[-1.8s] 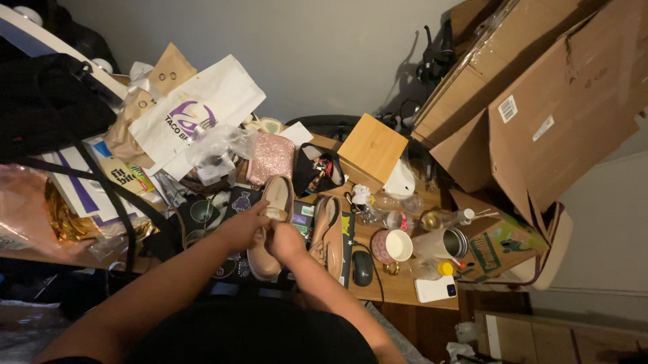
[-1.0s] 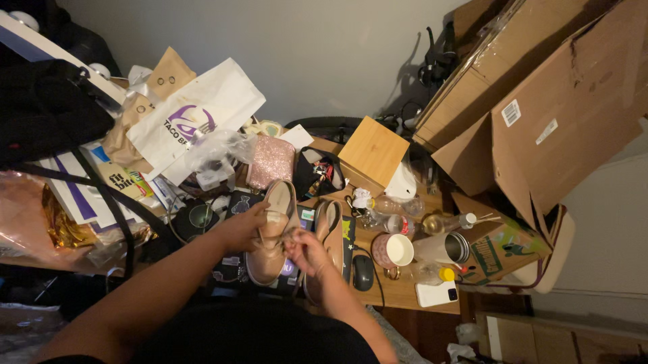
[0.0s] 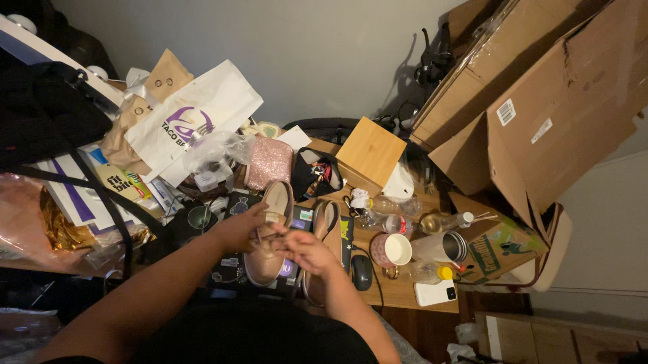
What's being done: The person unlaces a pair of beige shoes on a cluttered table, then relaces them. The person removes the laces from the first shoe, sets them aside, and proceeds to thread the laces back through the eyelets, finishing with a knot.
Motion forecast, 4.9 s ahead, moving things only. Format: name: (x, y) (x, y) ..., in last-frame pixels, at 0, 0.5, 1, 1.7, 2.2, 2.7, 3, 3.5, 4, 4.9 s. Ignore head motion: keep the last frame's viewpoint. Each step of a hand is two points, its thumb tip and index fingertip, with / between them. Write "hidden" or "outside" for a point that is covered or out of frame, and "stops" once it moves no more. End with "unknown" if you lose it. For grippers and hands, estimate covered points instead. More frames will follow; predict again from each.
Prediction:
beige shoe: (270, 232) (272, 231) (271, 228) (270, 230) (275, 232) (273, 227) (273, 230) (272, 239) (258, 231) (259, 218)
beige shoelace: (271, 243) (295, 247) (263, 236) (287, 241) (293, 245) (227, 238) (224, 239) (279, 233) (280, 219) (262, 225)
left hand: (252, 253)/(270, 225) (253, 250)/(261, 229) (251, 251)/(263, 229) (256, 248)/(261, 228) (261, 248)/(268, 228) (272, 240)/(273, 231) (277, 241)/(276, 229) (281, 204)/(281, 199) (292, 197)/(288, 197) (266, 253)/(270, 203)
right hand: (290, 243)/(288, 244) (331, 235)/(333, 241) (271, 241)/(267, 239) (372, 223)/(368, 225) (306, 248)/(308, 247) (277, 227)/(289, 229) (287, 229)/(289, 242) (288, 235)/(289, 239) (280, 226)/(292, 219) (266, 218)/(265, 219)

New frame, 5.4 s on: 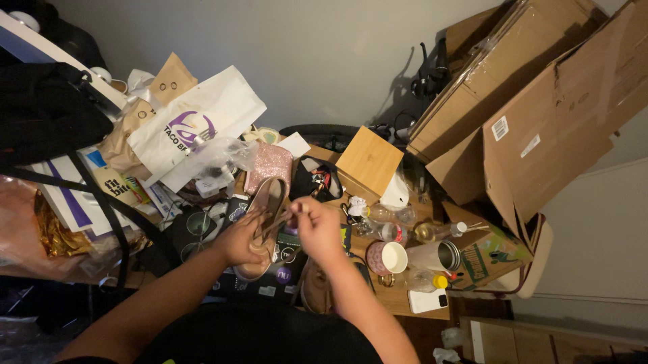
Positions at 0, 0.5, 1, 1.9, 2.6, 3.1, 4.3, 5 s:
beige shoelace: (277, 222) (304, 221) (313, 220) (243, 270) (246, 268) (242, 271) (240, 273) (255, 251)
left hand: (262, 263)/(265, 211) (263, 261)/(268, 211) (265, 261)/(269, 212) (267, 259)/(265, 210) (270, 257)/(265, 207) (263, 265)/(264, 207) (261, 246)/(265, 241) (260, 227)/(266, 217)
right hand: (297, 207)/(291, 211) (358, 195)/(343, 201) (368, 197)/(366, 199) (270, 243)/(266, 234) (266, 242)/(266, 233) (267, 228)/(263, 222) (271, 259)/(266, 246) (272, 251)/(269, 248)

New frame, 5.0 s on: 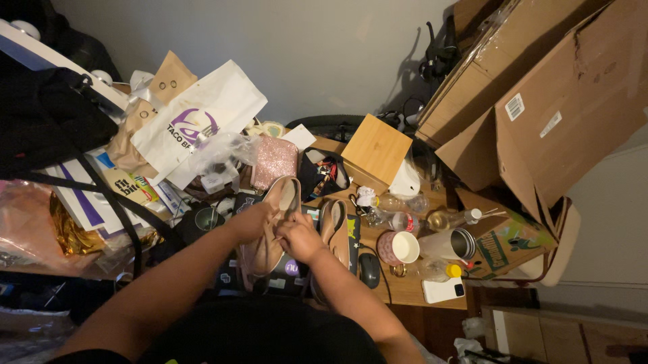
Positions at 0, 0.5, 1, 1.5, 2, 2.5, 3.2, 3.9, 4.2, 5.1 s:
beige shoelace: (265, 243) (261, 246) (250, 260) (260, 249) (252, 266) (260, 254) (270, 243) (272, 235) (292, 218) (311, 208)
left hand: (269, 219)/(275, 209) (266, 243)/(274, 240) (252, 240)/(250, 235) (269, 250)/(256, 227) (263, 255)/(263, 213) (255, 258)/(266, 219) (257, 256)/(260, 221) (258, 261)/(263, 217) (281, 252)/(281, 206) (310, 139)/(309, 166)
right hand: (281, 242)/(278, 239) (270, 228)/(270, 230) (268, 238)/(269, 234) (270, 235)/(271, 235) (271, 233)/(270, 228) (273, 231)/(271, 226) (281, 215)/(285, 215) (282, 218)/(279, 218) (304, 192)/(302, 194) (332, 227)/(344, 189)

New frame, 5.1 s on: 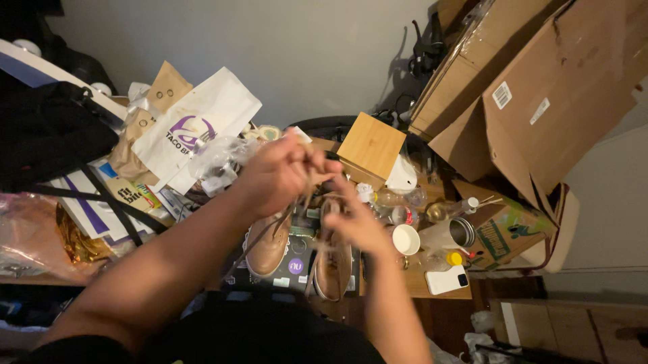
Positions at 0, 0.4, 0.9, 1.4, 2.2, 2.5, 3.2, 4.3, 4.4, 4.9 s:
beige shoe: (332, 253) (332, 253) (332, 253) (332, 253) (332, 253) (332, 253) (332, 253) (340, 229) (340, 228) (342, 233)
beige shoelace: (304, 200) (308, 144) (268, 130) (281, 176) (280, 179) (253, 202) (247, 201) (260, 206) stops
left hand: (296, 131)/(297, 157) (290, 62)/(303, 88) (230, 39)/(238, 55) (220, 59)/(230, 98) (276, 250)/(279, 234) (234, 289)/(227, 272) (144, 337)/(123, 314) (299, 256)/(291, 254) (307, 256)/(302, 251) (307, 233)/(319, 218)
right hand: (327, 219)/(337, 181) (295, 203)/(292, 220) (327, 194)/(307, 206) (322, 186)/(316, 207) (285, 187)/(284, 184) (249, 214)/(250, 193) (244, 233)/(249, 202) (335, 250)/(349, 229) (330, 252)/(344, 230) (315, 244)/(322, 217)

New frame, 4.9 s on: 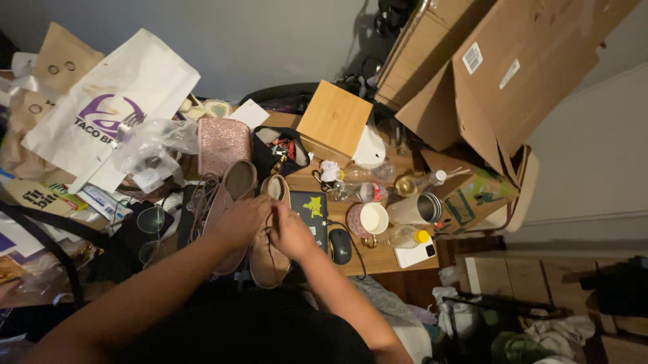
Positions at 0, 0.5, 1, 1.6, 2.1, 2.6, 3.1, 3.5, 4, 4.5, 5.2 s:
beige shoelace: (269, 239) (269, 233) (270, 233) (269, 235) (273, 226) (278, 218) (271, 232) (275, 225) (295, 221) (278, 217) (275, 232)
left hand: (260, 220)/(272, 203) (269, 229)/(274, 215) (253, 220)/(255, 217) (259, 222)/(258, 220) (255, 219)/(258, 218) (258, 223)/(262, 221) (258, 219)/(258, 216) (257, 219)/(258, 216) (256, 218)/(257, 216) (264, 220)/(269, 215) (276, 231)/(271, 217)
right hand: (271, 230)/(276, 201) (277, 227)/(281, 211) (292, 224)/(289, 221) (274, 226)/(267, 223) (293, 207)/(289, 211) (297, 195)/(295, 192) (271, 223)/(265, 218) (295, 199)/(291, 202) (348, 196)/(344, 197) (291, 191)/(286, 190) (277, 209)/(288, 215)

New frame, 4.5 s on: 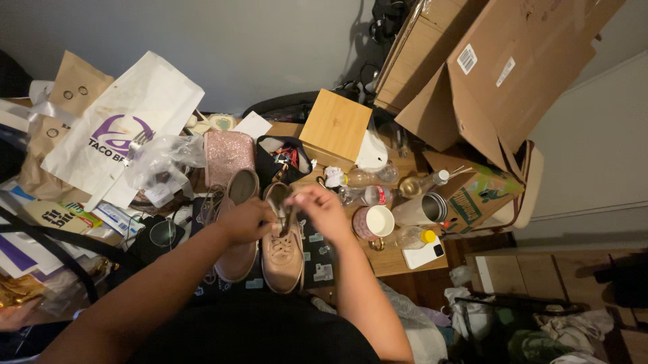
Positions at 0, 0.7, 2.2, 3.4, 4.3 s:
beige shoelace: (286, 224) (282, 239) (270, 239) (276, 233) (248, 234)
left hand: (272, 228)/(276, 222) (284, 238)/(278, 224) (265, 203)/(263, 209) (276, 205)/(277, 207) (200, 216)/(192, 213)
right hand: (297, 198)/(293, 197) (285, 216)/(296, 222) (295, 219)/(294, 214) (292, 214)/(293, 216) (284, 234)/(284, 227)

